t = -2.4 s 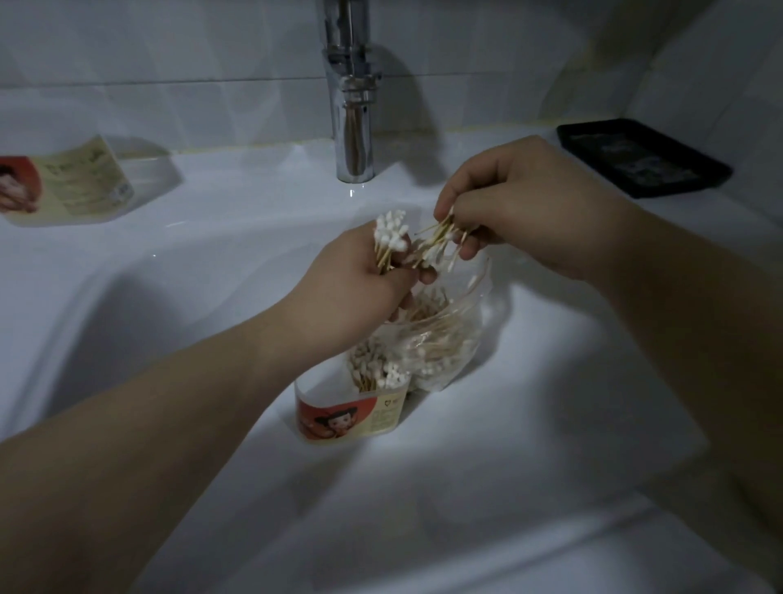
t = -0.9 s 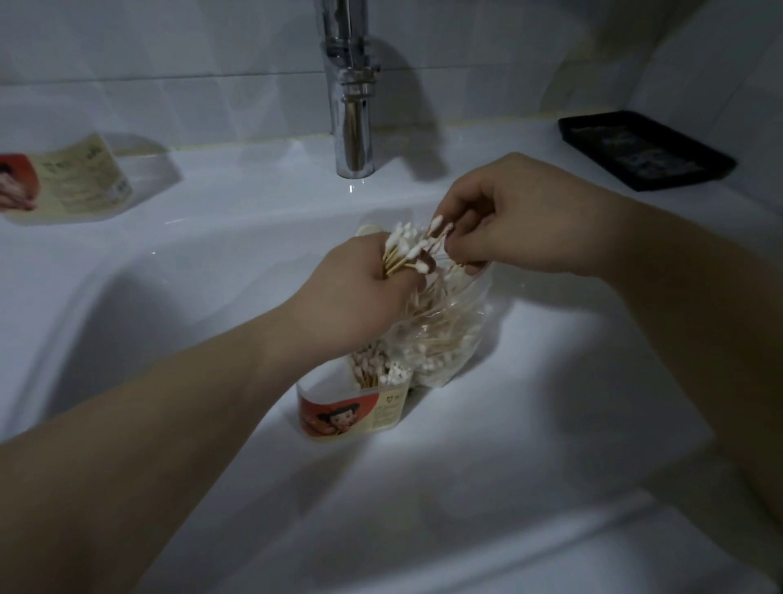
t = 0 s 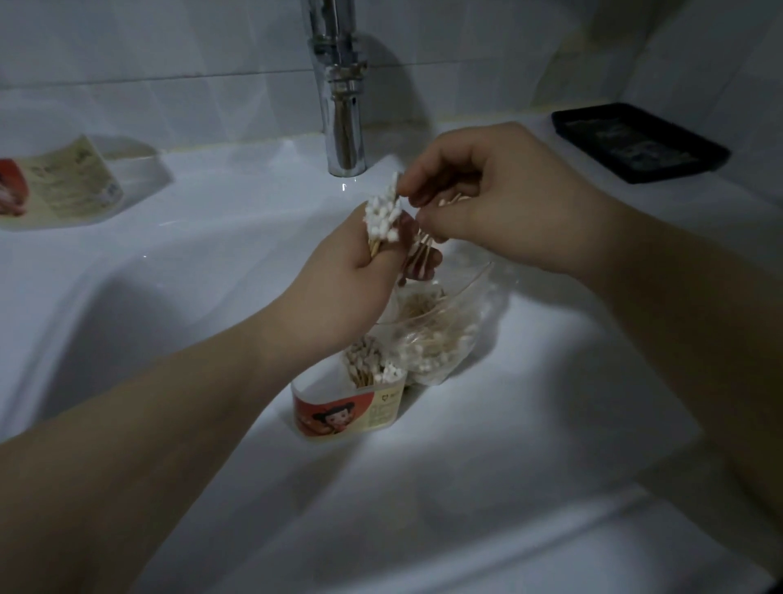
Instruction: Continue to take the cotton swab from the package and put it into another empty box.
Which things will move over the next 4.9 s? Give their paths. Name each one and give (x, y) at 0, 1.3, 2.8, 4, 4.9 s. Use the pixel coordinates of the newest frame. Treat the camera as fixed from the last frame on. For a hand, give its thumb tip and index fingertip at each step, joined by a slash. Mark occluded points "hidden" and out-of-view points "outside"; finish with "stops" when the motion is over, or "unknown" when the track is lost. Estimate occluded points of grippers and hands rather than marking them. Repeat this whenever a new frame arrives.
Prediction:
large bundle of cotton swabs: (382, 225) (373, 222) (366, 234) (380, 248) (382, 241)
clear plastic bag of cotton swabs: (438, 322) (438, 322) (428, 336) (435, 326) (435, 326)
small bunch of cotton swabs: hidden hidden (438, 300) (446, 255) (434, 217)
left hand: (400, 220)/(416, 232) (407, 222)/(409, 256) (385, 265)/(363, 271) (403, 261)/(381, 274) (420, 268)/(411, 273)
right hand: (427, 219)/(400, 189) (415, 252)/(357, 226) (427, 323)/(391, 306) (440, 250)/(430, 249) (430, 220)/(426, 205)

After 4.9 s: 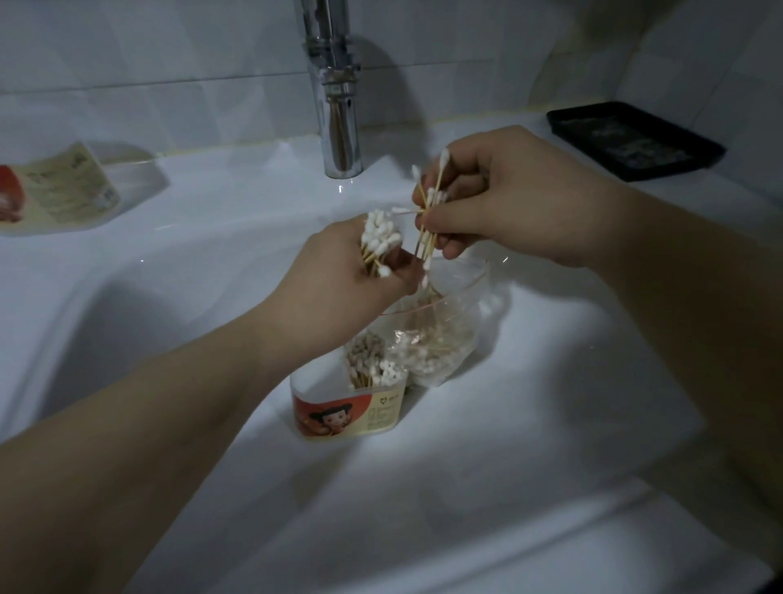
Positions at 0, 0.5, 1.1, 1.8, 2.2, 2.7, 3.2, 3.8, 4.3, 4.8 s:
large bundle of cotton swabs: (378, 242) (365, 226) (374, 232) (390, 248) (382, 241) (351, 210) (341, 205) (364, 212) (361, 225) (352, 213)
small bunch of cotton swabs: (429, 218) (426, 214) (427, 224) (430, 251) (440, 227) (439, 216) (430, 240) (432, 228) (420, 240) (403, 231)
left hand: (417, 269)/(408, 275) (427, 241)/(419, 275) (410, 252)/(411, 264) (418, 262)/(429, 268) (394, 263)/(404, 260) (388, 213)/(380, 225) (393, 219)/(371, 227) (397, 219)/(393, 241) (403, 245)/(392, 246) (385, 218)/(403, 233)
right hand: (426, 221)/(422, 207) (424, 230)/(418, 214) (425, 233)/(415, 219) (428, 258)/(407, 261) (424, 206)/(431, 220) (425, 208)/(435, 227) (413, 234)/(424, 252) (421, 219)/(422, 227) (411, 222)/(399, 213) (412, 208)/(403, 183)

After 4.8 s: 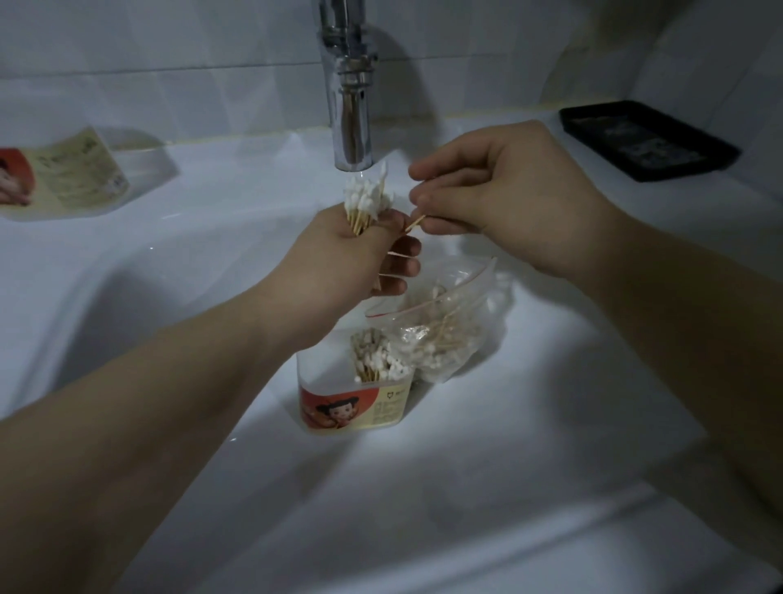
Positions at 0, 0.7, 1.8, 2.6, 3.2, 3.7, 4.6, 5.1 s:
large bundle of cotton swabs: (363, 205) (381, 223) (378, 243) (384, 219) (403, 253) (385, 228) (391, 240) (377, 223)
clear plastic bag of cotton swabs: (440, 322) (440, 322) (431, 337) (435, 329) (440, 331) stops
small bunch of cotton swabs: hidden hidden hidden (435, 276) (447, 248) (458, 230) (447, 232) (459, 229)
left hand: (397, 211)/(414, 226) (414, 235)/(417, 256) (401, 262)/(371, 277) (411, 222)/(404, 237) (422, 270)/(411, 285) (403, 244)/(385, 266) (411, 263)/(418, 261) (385, 255)/(390, 251)
right hand: (424, 201)/(417, 176) (422, 225)/(374, 206) (431, 356)/(425, 338) (429, 279)/(428, 277) (435, 242)/(427, 234) (441, 240)/(436, 227) (450, 229)/(443, 219) (473, 223)/(463, 210)

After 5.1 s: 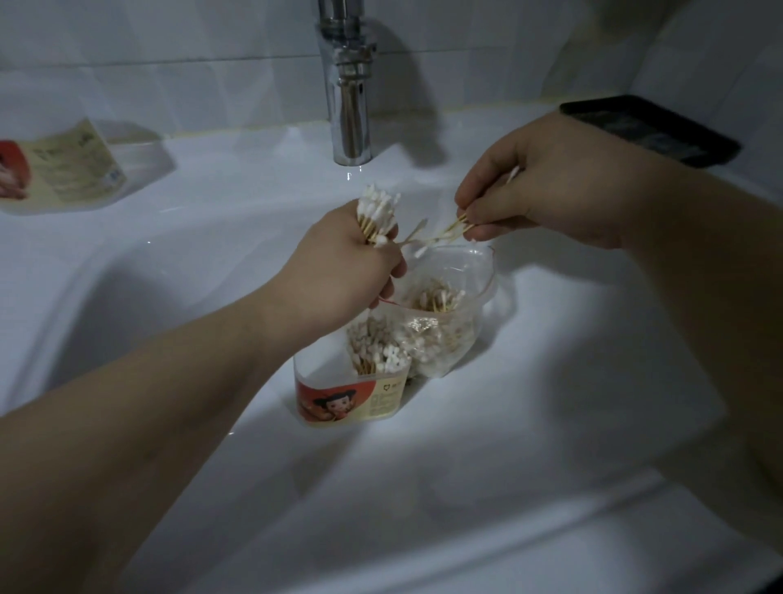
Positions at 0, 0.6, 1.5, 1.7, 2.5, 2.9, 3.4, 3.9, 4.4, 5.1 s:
large bundle of cotton swabs: (376, 217) (376, 220) (389, 236) (388, 229) (387, 234) (387, 218) (382, 218) (377, 237) (383, 231) (375, 225)
clear plastic bag of cotton swabs: (438, 318) (438, 318) (438, 318) (438, 318) (438, 318) (438, 318) (438, 318) (438, 318) (427, 336) (436, 317)
small bunch of cotton swabs: (459, 223) (453, 243) (446, 238) (447, 204) (416, 212) hidden hidden hidden hidden hidden
left hand: (384, 250)/(389, 246) (388, 257)/(419, 242) (415, 254)/(425, 274) (417, 247)/(410, 274) (419, 241)/(421, 272) (419, 231)/(418, 257) (413, 227)/(413, 253) (404, 270)/(378, 275) (398, 259)/(384, 269) (386, 245)/(372, 260)
right hand: (472, 217)/(463, 204) (457, 240)/(436, 225) (445, 224)/(424, 214) (459, 211)/(434, 196) (424, 203)/(401, 214) (430, 206)/(399, 222) (433, 218)/(372, 201) (442, 319)/(416, 311) (435, 329)/(434, 319) (443, 259)/(432, 264)

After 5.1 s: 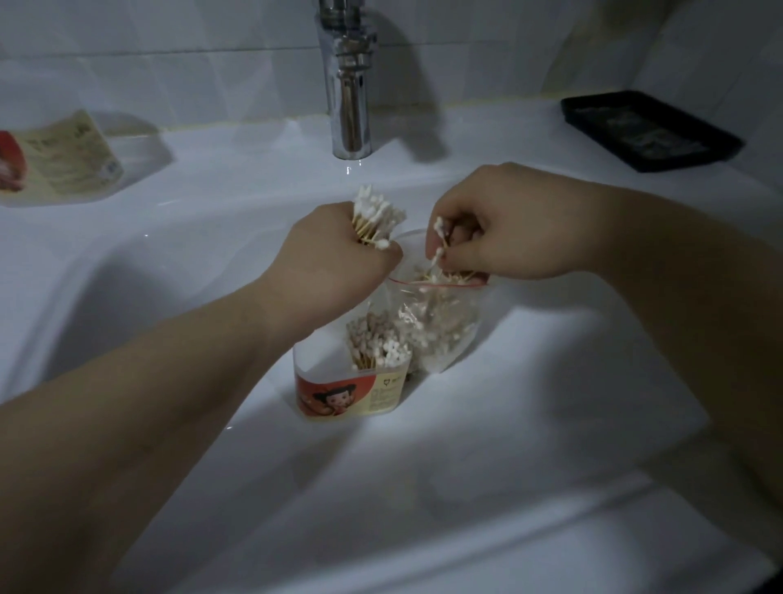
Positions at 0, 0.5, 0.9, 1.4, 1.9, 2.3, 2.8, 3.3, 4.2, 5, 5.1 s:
large bundle of cotton swabs: (374, 219) (395, 222) (400, 226) (383, 211) (371, 187) (383, 202) (394, 210) (376, 203) (372, 223) (379, 220) (379, 228)
small bunch of cotton swabs: (442, 252) (440, 235) (440, 245) (455, 219) (437, 217) (436, 196) (445, 170) (440, 188) hidden hidden hidden
left hand: (385, 240)/(371, 255) (402, 242)/(395, 247) (429, 254)/(422, 241) (397, 227)/(397, 225) (404, 192)/(415, 194) (449, 239)/(426, 206) (421, 225)/(429, 238) (416, 213)/(425, 234) (408, 198)/(405, 225) (414, 240)/(424, 236) (404, 242)/(419, 236)
right hand: (442, 254)/(431, 259) (431, 220)/(430, 228) (424, 230)/(422, 236) (440, 202)/(443, 218) (425, 208)/(433, 229) (431, 194)/(432, 198) (429, 175)/(428, 185) (432, 189)/(426, 164) (388, 308)/(370, 150) (367, 235)/(355, 152) (363, 209)/(348, 190)

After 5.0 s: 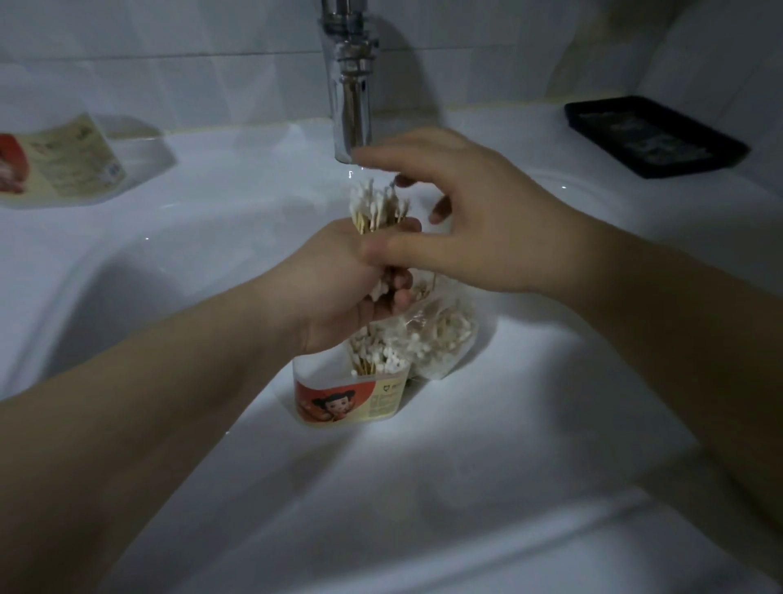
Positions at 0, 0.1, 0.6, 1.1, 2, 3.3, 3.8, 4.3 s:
large bundle of cotton swabs: (379, 225) (380, 233) (386, 233) (387, 234) (360, 213) (380, 213) (398, 222) (405, 245)
clear plastic bag of cotton swabs: (439, 325) (439, 325) (439, 325) (439, 325) (439, 325) (430, 339) (438, 323) (438, 334)
single cotton swab: hidden hidden (400, 181) (436, 143) hidden hidden hidden hidden
left hand: (415, 245)/(424, 242) (405, 247)/(420, 242) (427, 239)/(420, 261) (425, 239)/(428, 261) (403, 195)/(396, 215) (423, 218)/(420, 243) (432, 234)/(438, 250) (425, 264)/(424, 282)
right hand: (367, 241)/(356, 157) (363, 214)/(348, 195) (432, 129)/(413, 112) (445, 111)/(436, 101) (449, 289)/(403, 301) (438, 314)/(448, 318) (470, 295)/(464, 295) (455, 303)/(451, 310)

